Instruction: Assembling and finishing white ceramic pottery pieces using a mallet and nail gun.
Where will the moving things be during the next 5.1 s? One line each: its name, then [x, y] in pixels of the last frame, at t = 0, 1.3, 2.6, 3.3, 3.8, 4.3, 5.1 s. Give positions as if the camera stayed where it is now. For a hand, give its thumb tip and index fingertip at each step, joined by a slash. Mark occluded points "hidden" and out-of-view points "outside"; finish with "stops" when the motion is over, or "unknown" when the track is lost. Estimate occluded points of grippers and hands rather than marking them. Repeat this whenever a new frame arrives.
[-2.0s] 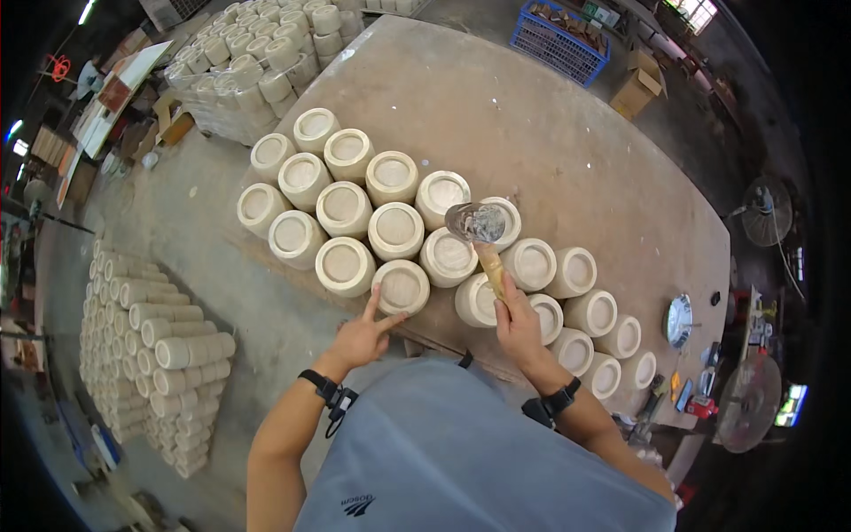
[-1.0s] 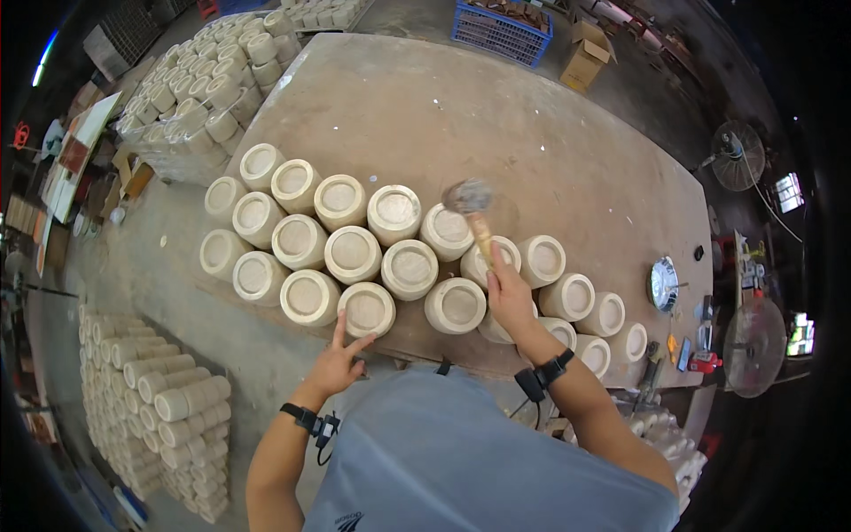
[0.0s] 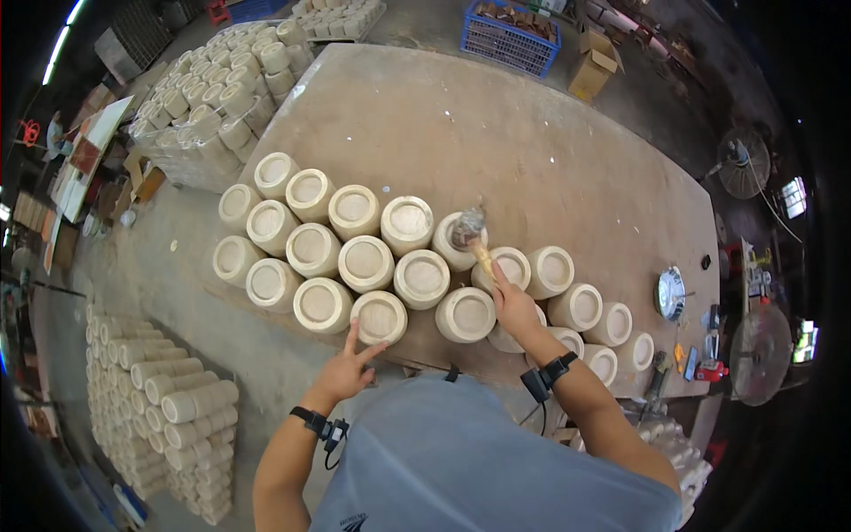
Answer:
wooden-handled mallet: [475, 243] [449, 205] [452, 210] [431, 210] [436, 207] [425, 220] [441, 210]
left hand: [370, 376]/[384, 347] [349, 345]/[347, 303] [352, 355]/[350, 309] [351, 353]/[350, 309] unknown
right hand: [496, 290]/[495, 259] [469, 257]/[474, 224] [467, 266]/[470, 232] [456, 263]/[454, 231] [454, 262]/[455, 230] [450, 263]/[448, 233] [465, 258]/[466, 229]

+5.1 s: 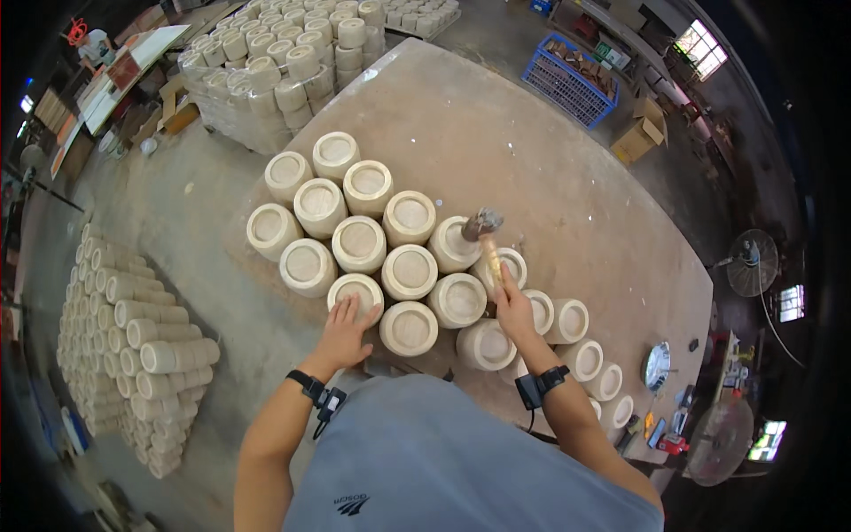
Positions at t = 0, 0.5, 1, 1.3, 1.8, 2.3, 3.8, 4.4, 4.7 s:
wooden-handled mallet: [487, 241] [474, 245] [442, 255] [433, 264] [437, 260] [431, 284] [409, 321] [397, 326] [406, 263]
right hand: [497, 292]/[504, 265] [484, 304]/[494, 272] [461, 314]/[466, 281] [457, 318]/[457, 288] [458, 319]/[460, 286] [453, 332]/[459, 302] [403, 374]/[417, 346] [404, 378]/[415, 352] [400, 331]/[420, 299]

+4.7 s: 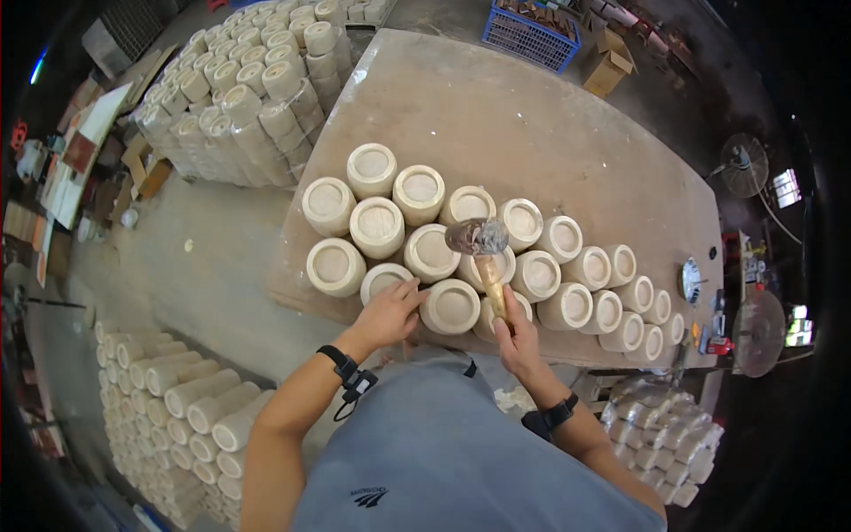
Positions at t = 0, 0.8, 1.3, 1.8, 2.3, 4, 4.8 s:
wooden-handled mallet: [484, 257] [450, 255] [463, 257] [472, 244] [460, 249] [485, 216] [448, 178]
left hand: [414, 321]/[427, 291] [402, 306]/[426, 277] [402, 305]/[427, 280] [402, 301]/[427, 278] [401, 303]/[426, 278] [327, 309]/[324, 284] [299, 355]/[289, 334]
right hand: [498, 320]/[508, 286] [472, 310]/[474, 278] [478, 317]/[484, 286] [479, 307]/[489, 273] [472, 303]/[480, 271] [495, 270]/[501, 243] [453, 236]/[463, 206]

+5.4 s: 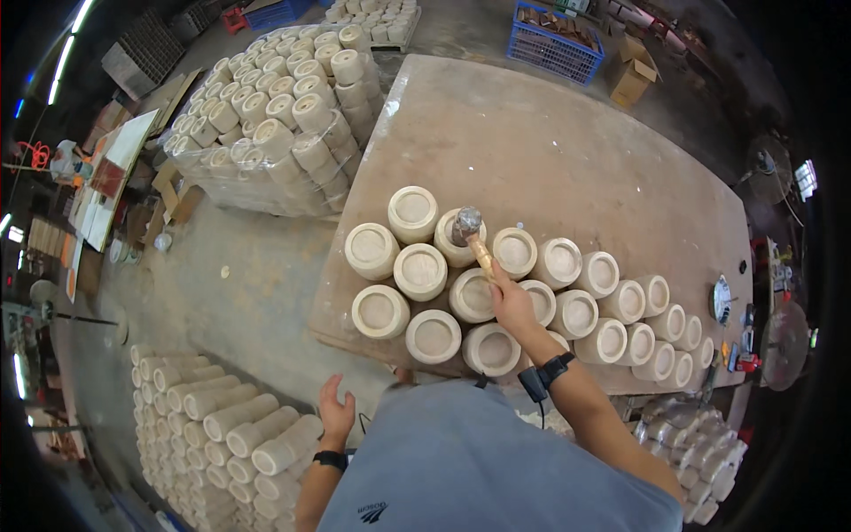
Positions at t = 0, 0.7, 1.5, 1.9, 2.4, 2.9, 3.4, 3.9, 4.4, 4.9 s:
wooden-handled mallet: [473, 239] [467, 241] [454, 268] [457, 275] [435, 277] [437, 275] [495, 297] [495, 308] [458, 343] [451, 347]
left hand: [348, 394]/[339, 376] [342, 425]/[333, 412] [307, 370]/[307, 356] [305, 380]/[305, 372] [299, 385]/[299, 379] [299, 352]/[301, 346] [308, 346]/[310, 342] [311, 337]/[314, 331] [318, 333]/[323, 325] [321, 338]/[325, 329]
right hand: [494, 290]/[496, 259] [487, 283]/[493, 252] [462, 327]/[473, 297] [456, 335]/[471, 308] [444, 334]/[453, 304] [441, 331]/[453, 303] [483, 355]/[502, 331] [480, 365]/[499, 341] [450, 396]/[465, 375] [447, 397]/[461, 374]

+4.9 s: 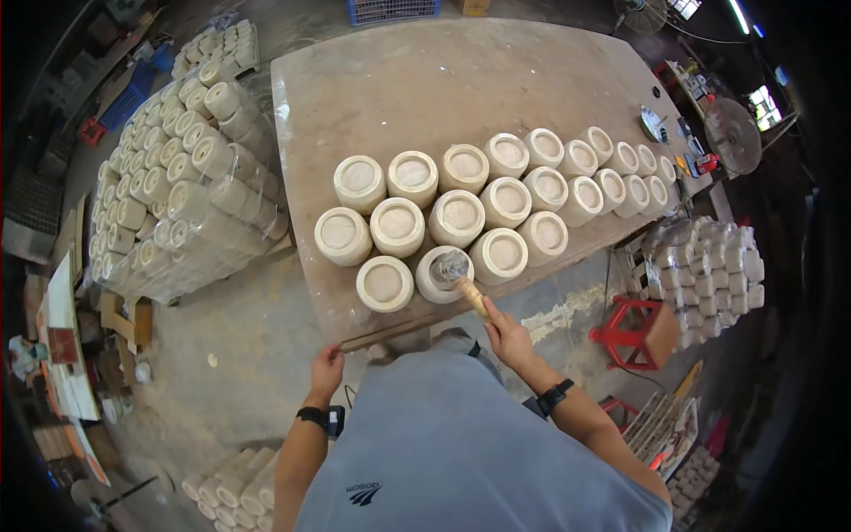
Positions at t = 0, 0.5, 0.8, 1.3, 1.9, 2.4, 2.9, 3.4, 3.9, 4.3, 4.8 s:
wooden-handled mallet: [461, 282] [459, 286] [461, 280] [470, 278] [495, 279] [458, 282] [412, 290] [428, 290] [417, 293] [415, 293] [388, 228]
left hand: [340, 354]/[338, 344] [365, 312]/[362, 291] [438, 308]/[434, 254] [442, 305]/[430, 252] [444, 303]/[431, 251] [414, 314]/[395, 261] [393, 313]/[365, 267] [403, 311]/[383, 254] [400, 315]/[382, 260] [397, 313]/[378, 258] [357, 266]/[326, 225]
right hand: [486, 327]/[485, 299] [484, 330]/[482, 303] [486, 328]/[488, 297] [493, 331]/[498, 298] [503, 328]/[515, 297] [490, 329]/[488, 297] [454, 325]/[442, 296] [455, 338]/[453, 310] [449, 337]/[446, 309] [450, 332]/[442, 305] [428, 282]/[424, 246]

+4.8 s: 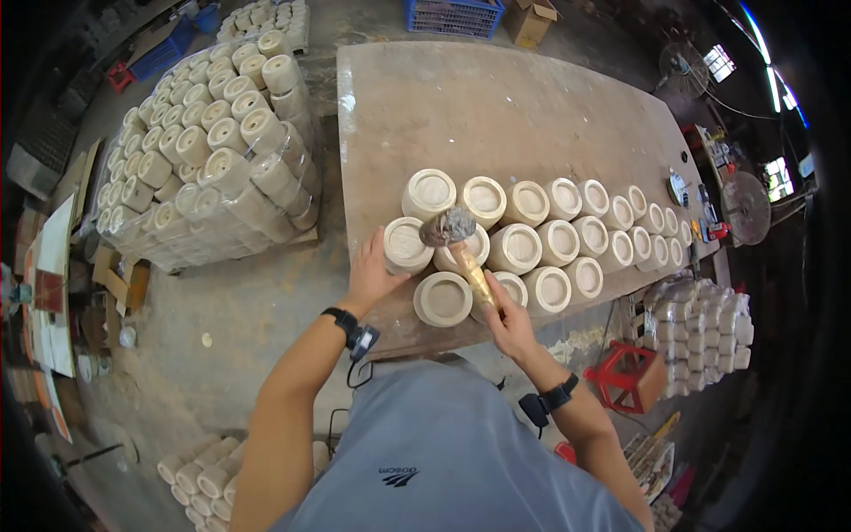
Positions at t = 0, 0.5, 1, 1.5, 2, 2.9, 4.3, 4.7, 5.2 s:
wooden-handled mallet: [457, 247] [419, 249] [433, 231] [437, 232] [455, 196] [452, 188] [466, 182] [468, 167] [456, 171]
right hand: [486, 306]/[490, 271] [455, 296]/[452, 264] [462, 284]/[462, 251] [466, 285]/[464, 256] [472, 247]/[476, 221] [469, 241]/[474, 211] [476, 237]/[482, 208] [477, 228]/[487, 196] [467, 231]/[476, 200]

